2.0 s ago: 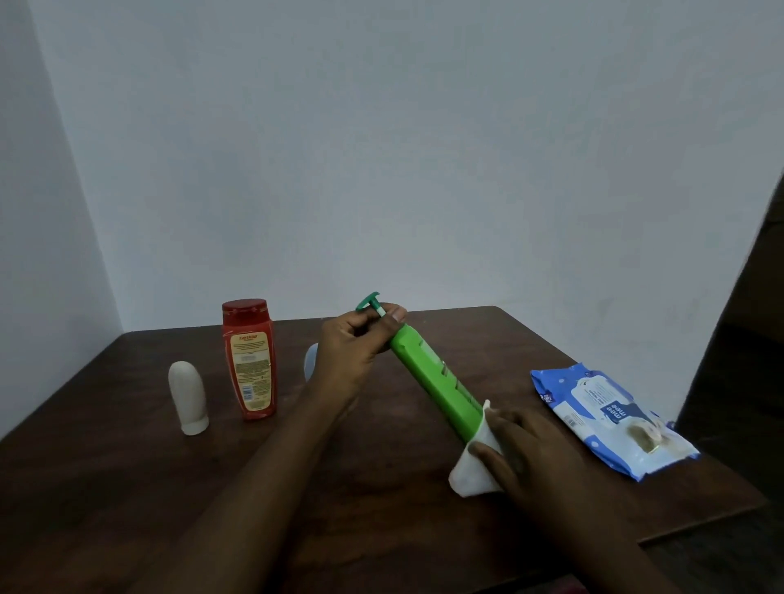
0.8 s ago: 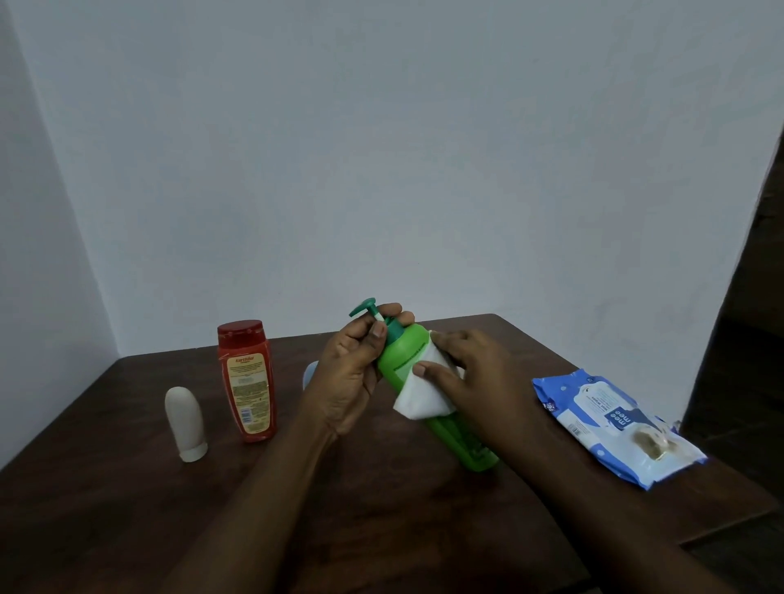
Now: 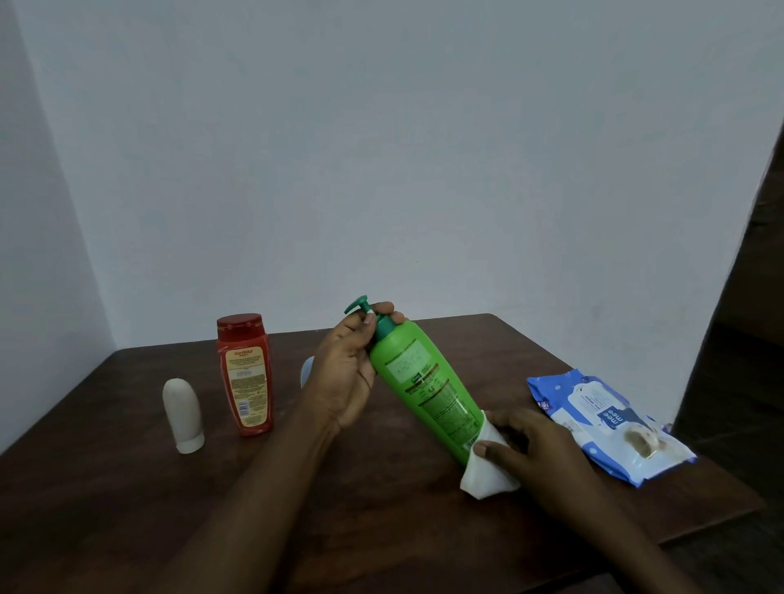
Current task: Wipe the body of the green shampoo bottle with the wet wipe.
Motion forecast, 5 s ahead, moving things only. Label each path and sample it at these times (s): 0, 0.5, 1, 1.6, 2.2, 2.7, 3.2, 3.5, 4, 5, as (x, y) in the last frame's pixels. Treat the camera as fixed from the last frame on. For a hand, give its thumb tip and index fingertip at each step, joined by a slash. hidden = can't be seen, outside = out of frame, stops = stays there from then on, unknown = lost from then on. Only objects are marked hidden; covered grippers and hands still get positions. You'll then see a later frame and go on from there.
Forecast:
green pump shampoo bottle: (428, 388) (406, 362) (396, 330) (409, 351) (378, 346) (352, 329) (365, 338) (379, 353) (403, 359) (405, 353)
white wet wipe: (488, 468) (473, 438) (436, 380) (436, 418) (419, 411) (431, 376) (459, 362) (424, 369) (435, 364) (476, 346)
left hand: (375, 316)/(394, 309) (341, 296)/(352, 296) (352, 274)/(363, 268) (399, 286)/(407, 267) (345, 277)/(349, 262) (298, 274)/(299, 262) (331, 283)/(327, 268) (366, 294)/(358, 275) (380, 305)/(366, 279) (413, 425)/(405, 382)
right hand: (477, 447)/(477, 415) (476, 408)/(468, 400) (443, 340)/(412, 365) (427, 368)/(410, 398) (405, 389)/(389, 396) (431, 359)/(415, 364) (463, 348)/(454, 358) (421, 362)/(414, 366) (399, 392)/(422, 360) (462, 357)/(469, 347)

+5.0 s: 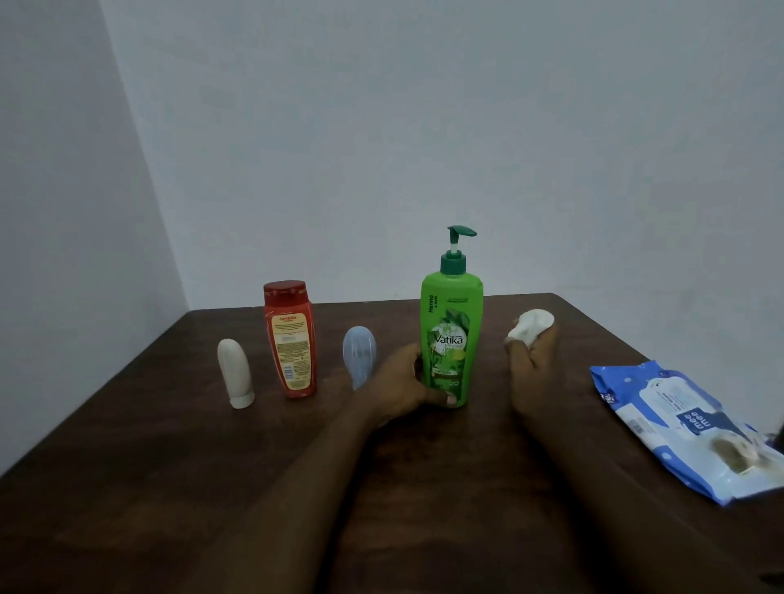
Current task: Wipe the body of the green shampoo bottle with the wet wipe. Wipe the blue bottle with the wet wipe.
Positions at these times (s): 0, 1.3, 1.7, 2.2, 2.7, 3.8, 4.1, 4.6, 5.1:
green pump shampoo bottle: (451, 331) (448, 317) (448, 319) (449, 319) (449, 319) (431, 303) stops
white wet wipe: (530, 327) (512, 351) (518, 355) (516, 357) (514, 357) (512, 358) (509, 360) (492, 282) (424, 300)
small pale blue bottle: (359, 356) (359, 356) (359, 356) (359, 356) (359, 356) (358, 363) (364, 360) (320, 282) (316, 283)
left hand: (454, 405)/(449, 360) (456, 391)/(430, 345) (455, 391)/(429, 342) (456, 392)/(429, 342) (454, 390)/(428, 342) (377, 388)/(348, 377) (373, 389)/(357, 380) (369, 349)/(342, 346) (371, 343)/(352, 335)
right hand: (513, 338)/(522, 328) (523, 332)/(504, 329) (517, 352)/(511, 342) (514, 351)/(512, 340) (512, 351)/(509, 342) (514, 346)/(512, 345) (512, 347)/(510, 342) (493, 281)/(489, 279) (432, 308)/(421, 287)

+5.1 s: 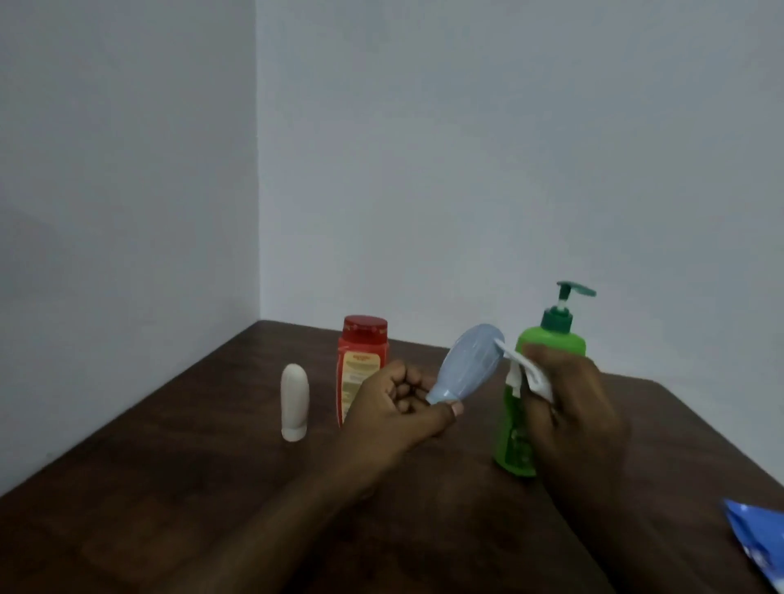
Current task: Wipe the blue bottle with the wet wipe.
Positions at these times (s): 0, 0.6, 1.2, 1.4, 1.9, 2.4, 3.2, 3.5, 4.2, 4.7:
white wet wipe: (527, 371) (456, 391) (444, 392) (508, 366) (444, 392) (496, 370) (469, 386) (478, 379) (503, 382) (475, 383)
small pale blue bottle: (466, 365) (467, 353) (466, 352) (465, 372) (473, 358) (459, 379) (448, 377) (450, 379) (463, 384) (447, 379)
left hand: (452, 408)/(430, 392) (448, 406)/(429, 392) (439, 403)/(427, 389) (454, 411)/(436, 390) (445, 409)/(430, 384) (443, 411)/(429, 385) (427, 400)/(427, 392) stops
right hand: (537, 384)/(525, 355) (473, 408)/(459, 374) (460, 409)/(448, 378) (527, 383)/(516, 347) (461, 407)/(452, 374) (516, 388)/(505, 349) (486, 409)/(468, 372) (494, 404)/(476, 366) (513, 397)/(496, 362) (495, 406)/(475, 368)

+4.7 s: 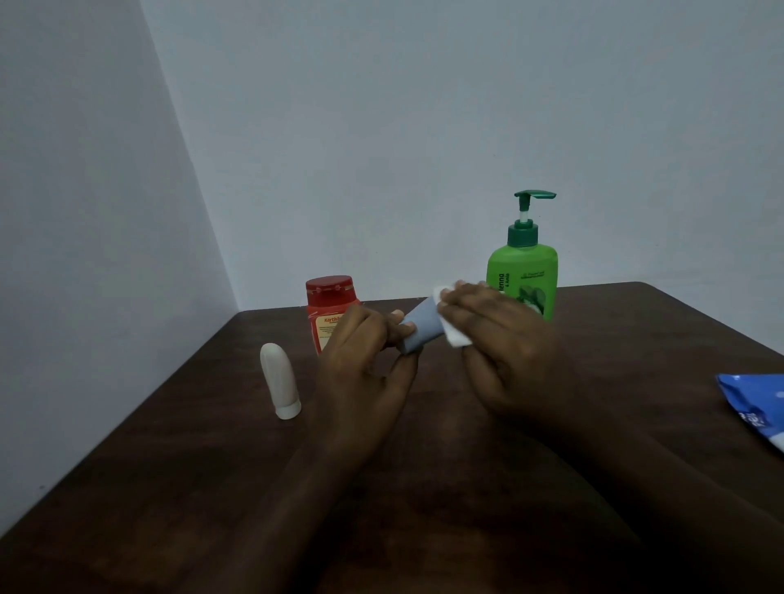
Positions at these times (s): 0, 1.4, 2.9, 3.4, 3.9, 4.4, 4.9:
white wet wipe: (451, 318) (479, 319) (496, 343) (524, 339) (458, 296) (485, 277) (450, 288)
small pale blue bottle: (425, 322) (460, 337) (521, 381) (480, 338) (439, 311) (447, 304) (429, 317)
left hand: (407, 344)/(397, 342) (434, 351)/(433, 343) (472, 383)/(475, 358) (434, 370)/(429, 351) (433, 338)/(426, 348) (416, 334)/(437, 331) (424, 340)/(448, 333)
right hand: (474, 336)/(447, 304) (495, 319)/(464, 300) (489, 334)/(501, 352) (507, 300)/(502, 312) (472, 328)/(452, 277) (494, 310)/(486, 252) (478, 326)/(455, 272)

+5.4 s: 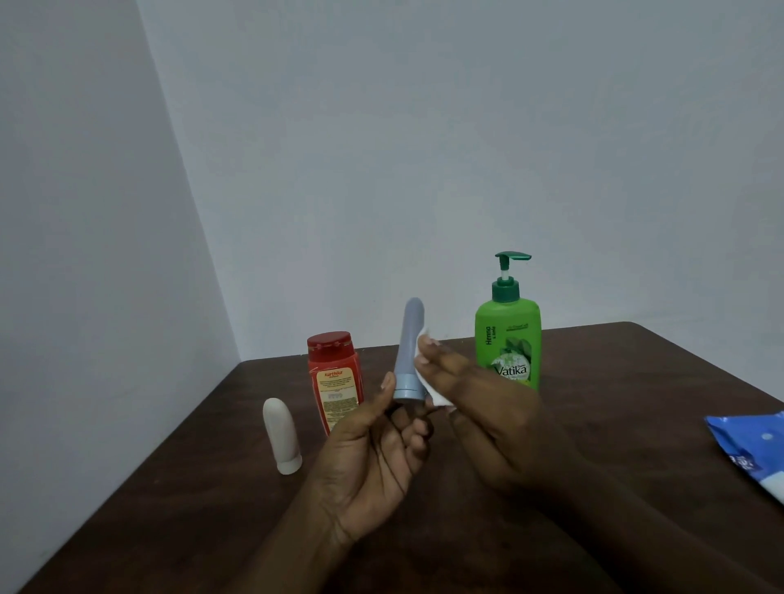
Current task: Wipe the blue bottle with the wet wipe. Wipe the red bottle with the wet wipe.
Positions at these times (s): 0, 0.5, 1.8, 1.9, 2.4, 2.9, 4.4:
white wet wipe: (430, 377) (462, 414) (518, 377) (518, 378) (512, 385) (465, 426) (418, 430)
small pale blue bottle: (410, 349) (409, 353) (436, 402) (436, 403) (428, 394) stops
red bottle with yellow label: (336, 389) (336, 389) (336, 389) (336, 389) (336, 389) (336, 389) (389, 472)
left hand: (413, 400)/(436, 381) (403, 390)/(426, 383) (450, 435)/(432, 407) (452, 438)/(421, 395) (421, 360)/(422, 340) (316, 317)/(324, 302) (370, 374)/(384, 365)
right hand: (454, 403)/(423, 353) (483, 395)/(458, 396) (537, 351)/(522, 374) (533, 351)/(518, 373) (527, 352)/(511, 369) (467, 391)/(466, 422) (411, 440)/(391, 419)

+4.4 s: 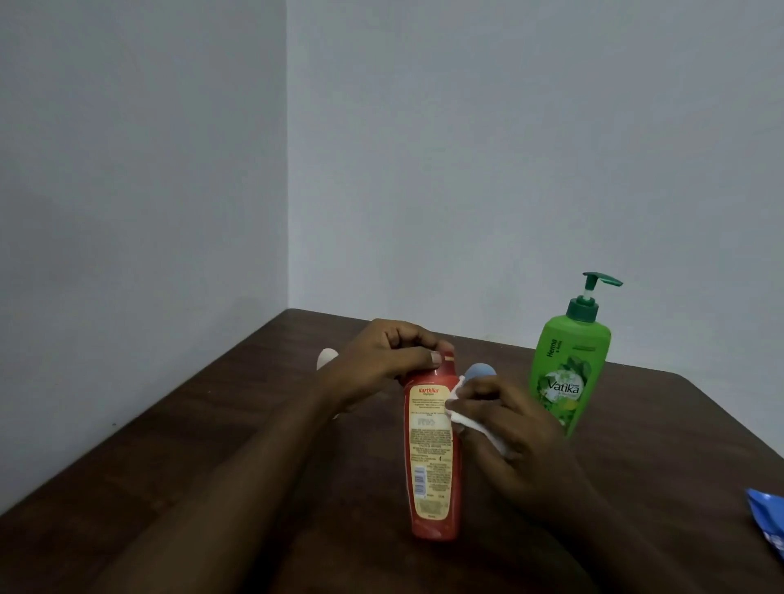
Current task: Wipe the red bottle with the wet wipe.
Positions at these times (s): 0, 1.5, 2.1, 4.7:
white wet wipe: (472, 416) (429, 403) (420, 423) (451, 459)
red bottle with yellow label: (431, 446) (438, 472) (430, 387) (429, 469)
left hand: (432, 353)/(446, 349) (448, 324)/(441, 380) (449, 324)/(443, 380) (447, 360)/(416, 408)
right hand: (463, 424)/(447, 400) (437, 446)/(422, 412) (424, 470)/(409, 439) (458, 504)/(439, 454)

